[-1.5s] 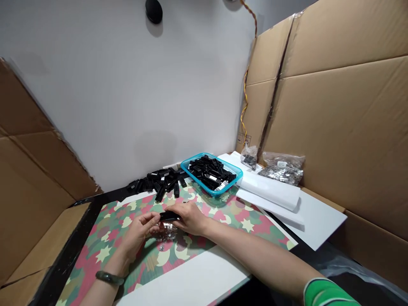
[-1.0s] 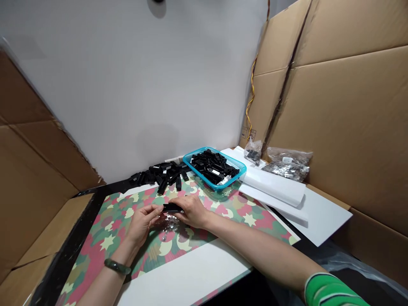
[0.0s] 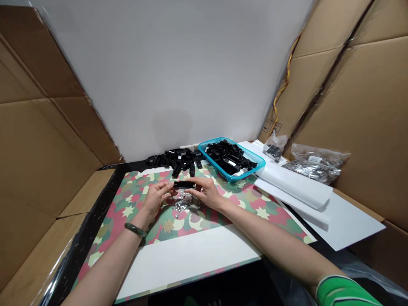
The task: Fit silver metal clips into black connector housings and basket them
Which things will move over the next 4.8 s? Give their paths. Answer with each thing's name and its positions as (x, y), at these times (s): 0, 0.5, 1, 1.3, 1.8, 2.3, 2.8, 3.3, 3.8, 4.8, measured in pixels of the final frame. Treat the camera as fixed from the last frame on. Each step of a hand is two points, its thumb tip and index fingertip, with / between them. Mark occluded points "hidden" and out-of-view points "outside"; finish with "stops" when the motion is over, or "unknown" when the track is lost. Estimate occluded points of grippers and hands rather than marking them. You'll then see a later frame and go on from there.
black connector housing with white label: (184, 184) (169, 183) (171, 184) (175, 185) (185, 197) (187, 200) (189, 203) (188, 199) (190, 198) (182, 195)
left hand: (175, 181)/(176, 184) (170, 179)/(169, 179) (171, 181)/(169, 180) (176, 185)/(177, 177) (184, 191)/(187, 183) (184, 192)/(190, 187) (184, 195)/(190, 189) (182, 193)/(186, 184) (181, 194)/(182, 185) (175, 195)/(180, 192)
right hand: (185, 190)/(184, 183) (186, 197)/(187, 194) (187, 194)/(187, 196) (186, 188)/(184, 190) (187, 185)/(188, 188) (188, 187)/(187, 190) (188, 187)/(187, 191) (189, 193)/(182, 192) (183, 202)/(183, 196) (183, 206)/(173, 202)

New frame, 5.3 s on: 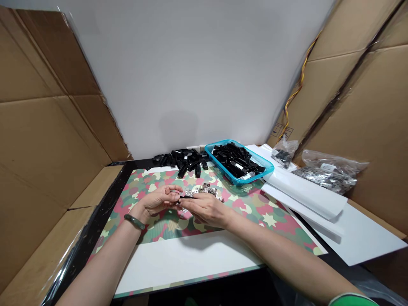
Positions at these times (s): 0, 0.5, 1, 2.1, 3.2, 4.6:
black connector housing with white label: (189, 197) (194, 188) (193, 188) (192, 178) hidden hidden
left hand: (179, 197)/(181, 191) (187, 190)/(188, 183) (186, 186)/(186, 182) (175, 177)/(180, 178) (186, 186)/(185, 191) (189, 174)/(184, 167)
right hand: (190, 209)/(178, 207) (196, 181)/(195, 181) (196, 179)/(192, 179) (200, 177)/(198, 173) (201, 189)/(201, 190) (199, 185)/(203, 188)

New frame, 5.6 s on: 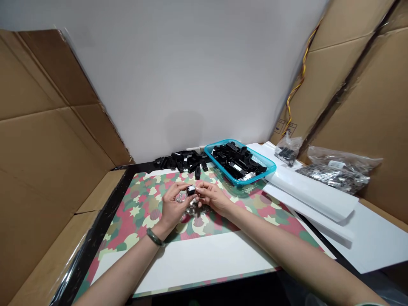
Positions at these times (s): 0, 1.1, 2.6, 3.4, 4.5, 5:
black connector housing with white label: (190, 190) (182, 193) (190, 192) (196, 189) (198, 185) (196, 185)
right hand: (196, 189)/(197, 191) (196, 188)/(200, 190) (191, 201)/(193, 200) (199, 183)/(200, 186) (194, 195)/(192, 193) (198, 189)/(198, 191)

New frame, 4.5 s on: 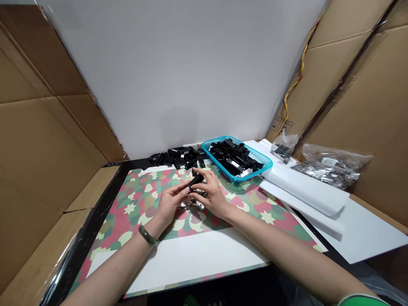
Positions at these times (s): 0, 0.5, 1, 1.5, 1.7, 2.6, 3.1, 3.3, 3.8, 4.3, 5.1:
black connector housing with white label: (196, 181) (194, 181) (187, 180) (188, 181) (189, 182) (192, 183) (196, 190) (195, 184) (193, 188) (195, 185) (189, 187)
left hand: (191, 188)/(191, 181) (191, 188)/(189, 181) (190, 192)/(188, 184) (190, 190)/(186, 187) (191, 190)/(189, 186) (191, 192)/(190, 189) (192, 191)/(193, 189) (190, 186)/(192, 189) (189, 186)/(193, 189) (190, 188)/(193, 184) (189, 189)/(192, 188)
right hand: (191, 192)/(190, 190) (196, 186)/(196, 187) (195, 190)/(189, 191) (197, 191)/(193, 194) (194, 193)/(192, 197) (191, 198)/(192, 197) (196, 180)/(194, 180) (198, 177)/(200, 182) (194, 185)/(195, 186) (196, 187)/(195, 181) (195, 195)/(183, 192)

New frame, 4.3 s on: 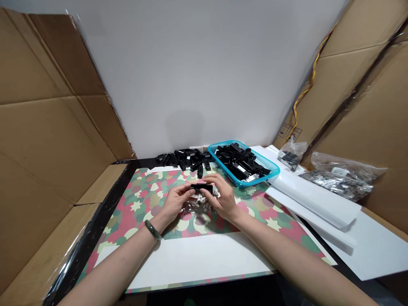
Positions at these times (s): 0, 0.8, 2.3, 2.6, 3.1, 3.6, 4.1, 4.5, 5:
black connector housing with white label: (201, 187) (195, 188) (196, 202) (200, 198) (199, 198) (199, 199) (201, 197) (200, 198) (195, 190)
left hand: (196, 190)/(198, 185) (196, 191)/(198, 190) (191, 191)/(195, 189) (191, 190)/(193, 188) (191, 186)/(187, 195) (191, 186)/(186, 196) (189, 183)/(191, 189) (190, 184)/(195, 188) (188, 183)/(188, 180)
right hand: (203, 189)/(202, 183) (201, 197)/(190, 193) (195, 195)/(192, 189) (199, 190)/(194, 197) (197, 189)/(196, 198) (197, 191)/(195, 198) (198, 189)/(194, 197) (197, 189)/(194, 199) (201, 184)/(197, 192)

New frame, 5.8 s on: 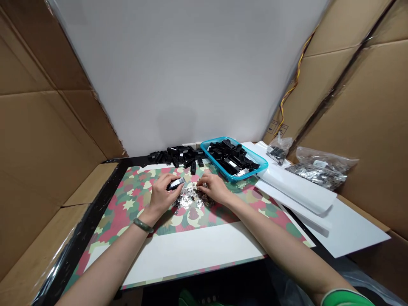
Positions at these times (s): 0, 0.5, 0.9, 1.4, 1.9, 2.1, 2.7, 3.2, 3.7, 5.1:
black connector housing with white label: (177, 183) (174, 182) (177, 184) (187, 198) (193, 201) (193, 197) (193, 192) (196, 187) (195, 187) (193, 192)
left hand: (182, 183)/(182, 179) (179, 181)/(181, 175) (182, 179)/(181, 174) (190, 186)/(189, 187) (195, 190)/(194, 189) (191, 188)/(193, 187) (189, 187)/(190, 180) (190, 187)/(187, 182) (185, 187)/(186, 185) (183, 184)/(181, 190)
right hand: (198, 186)/(196, 188) (189, 202)/(189, 200) (193, 189)/(194, 191) (195, 183)/(194, 185) (196, 186)/(192, 186) (194, 187)/(192, 181) (189, 197)/(186, 184) (192, 189)/(186, 183) (195, 182)/(198, 188) (191, 185)/(193, 195)

